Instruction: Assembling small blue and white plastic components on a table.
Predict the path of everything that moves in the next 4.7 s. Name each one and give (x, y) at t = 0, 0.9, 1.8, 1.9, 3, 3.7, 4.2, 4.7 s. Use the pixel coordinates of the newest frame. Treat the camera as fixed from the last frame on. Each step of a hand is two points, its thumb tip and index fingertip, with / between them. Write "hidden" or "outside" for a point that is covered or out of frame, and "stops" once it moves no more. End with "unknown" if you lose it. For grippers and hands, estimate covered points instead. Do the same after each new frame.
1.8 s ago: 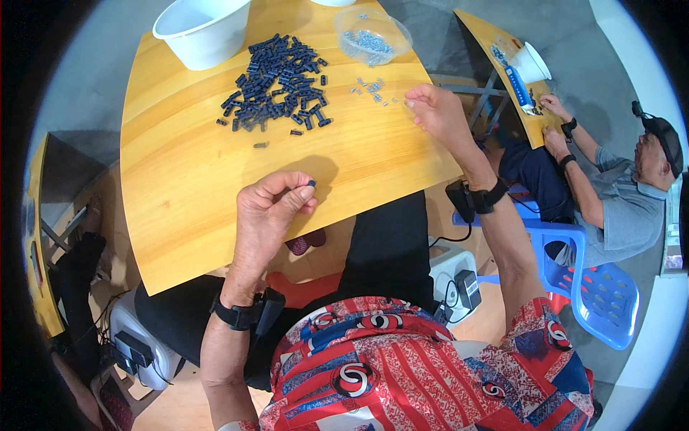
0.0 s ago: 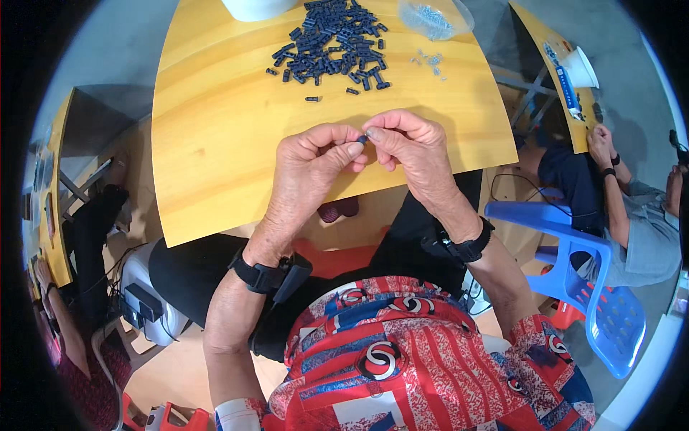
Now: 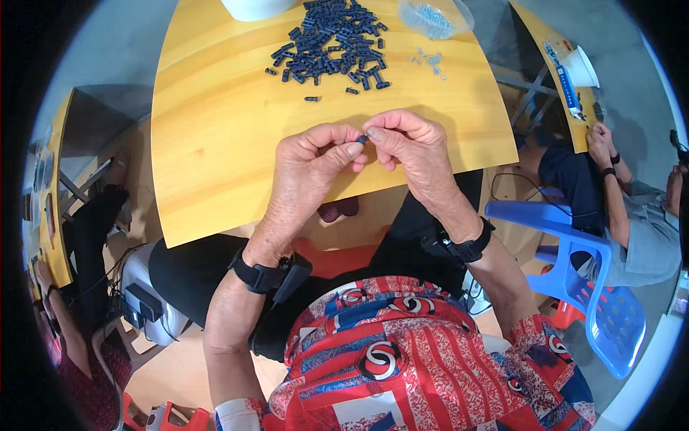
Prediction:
left hand: (354, 148)/(359, 141) (344, 130)/(349, 123) (357, 154)/(356, 147) (357, 153)/(356, 147) (359, 153)/(362, 151) (358, 154)/(362, 153) stops
right hand: (373, 133)/(367, 131) (375, 139)/(371, 136) (370, 147)/(372, 145) (370, 147)/(372, 144) (368, 143)/(369, 145) (368, 147)/(371, 151) (367, 148)/(370, 149) (365, 154)/(364, 144)

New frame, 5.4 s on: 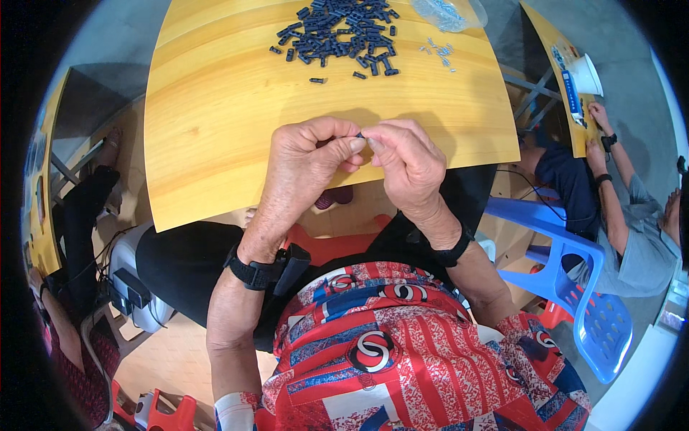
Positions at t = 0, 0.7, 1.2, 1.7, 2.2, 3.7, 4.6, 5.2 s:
dark blue plastic connector: (360, 75) (360, 75) (364, 94) (369, 115) (367, 117) (366, 122) (368, 122) (368, 128)
right hand: (374, 141)/(371, 132) (372, 93)/(373, 83) (357, 88)/(360, 78) (378, 108)/(365, 110) (381, 113)/(367, 114) (375, 124)/(372, 121) (377, 125)/(371, 122) (374, 133)/(372, 126)

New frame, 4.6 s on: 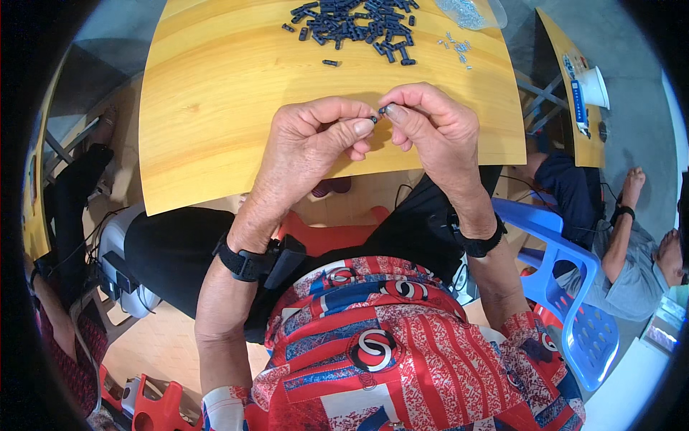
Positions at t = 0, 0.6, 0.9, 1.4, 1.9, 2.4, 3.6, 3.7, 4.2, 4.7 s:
right hand: (390, 114)/(384, 110) (387, 123)/(386, 115) (384, 123)/(383, 116) (374, 126)/(373, 115) (381, 121)/(375, 100) (371, 128)/(375, 103) (387, 119)/(385, 116) (386, 117)/(386, 116) (386, 119)/(386, 113) (374, 145)/(395, 132)

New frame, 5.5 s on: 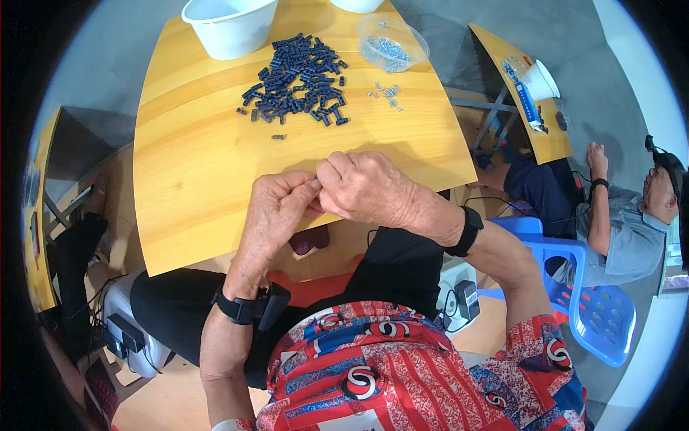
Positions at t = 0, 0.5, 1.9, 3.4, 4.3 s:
left hand: (316, 186)/(326, 195) (314, 197)/(320, 210) (310, 197)/(317, 210) (315, 191)/(323, 186) (320, 191)/(327, 186)
right hand: (324, 196)/(340, 186) (337, 215)/(348, 209) (322, 212)/(339, 207) (439, 112)/(434, 107) (356, 118)/(358, 112)

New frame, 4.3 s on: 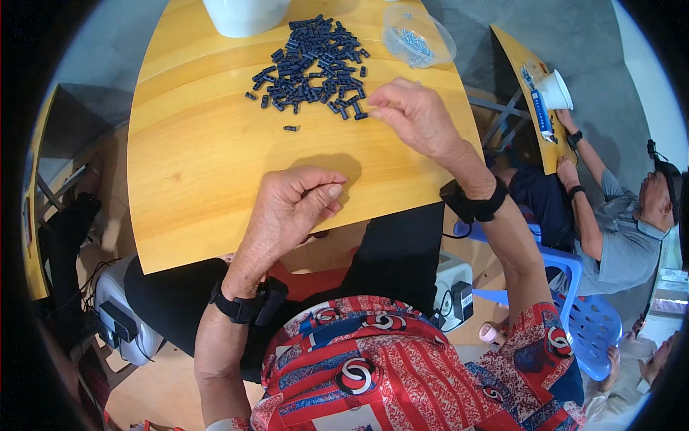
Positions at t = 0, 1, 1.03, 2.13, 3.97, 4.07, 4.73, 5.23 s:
dark blue plastic connector: (362, 115) (332, 162) (333, 163) (339, 182) (335, 176) (335, 175) (330, 164) (326, 168)
tiny silver metal insert: hidden hidden hidden hidden (336, 176) (336, 174) (332, 162) (334, 165)
left hand: (334, 189)/(341, 185) (334, 174)/(329, 163) (335, 174)/(330, 163) (334, 191)/(337, 182) (335, 176)/(339, 176) (334, 177)/(340, 176) (325, 170)/(330, 168) (324, 173)/(328, 172)
right hand: (377, 113)/(379, 107) (340, 173)/(346, 163) (342, 170)/(348, 161) (389, 82)/(392, 80) (345, 167)/(332, 151) (345, 166)/(332, 150) (349, 172)/(344, 164) (343, 187)/(345, 185)

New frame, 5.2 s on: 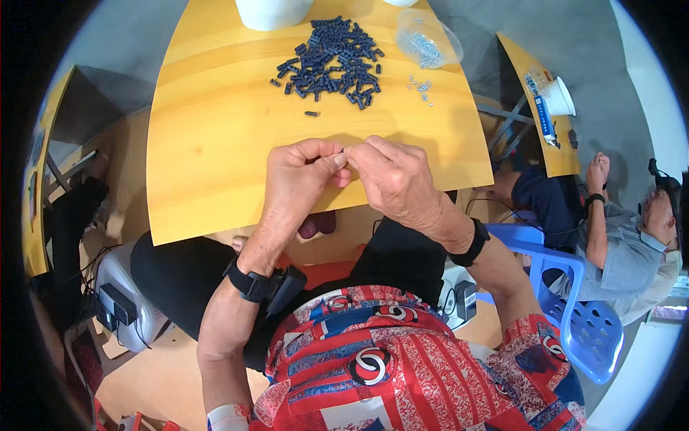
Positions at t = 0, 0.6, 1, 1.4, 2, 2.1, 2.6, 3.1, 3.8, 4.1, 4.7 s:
dark blue plastic connector: (311, 113) (311, 113) (311, 115) (346, 135) (345, 144) (345, 145) (345, 142) (345, 140) (342, 141) (344, 142) hidden
right hand: (359, 169)/(361, 167) (370, 107)/(366, 104) (319, 115)/(322, 108) (355, 141)/(350, 135) (360, 143)/(354, 138) (360, 144)/(354, 138) (353, 146)/(344, 141) (365, 145)/(354, 135) (356, 148)/(347, 139) (350, 169)/(353, 137) (345, 165)/(360, 156)

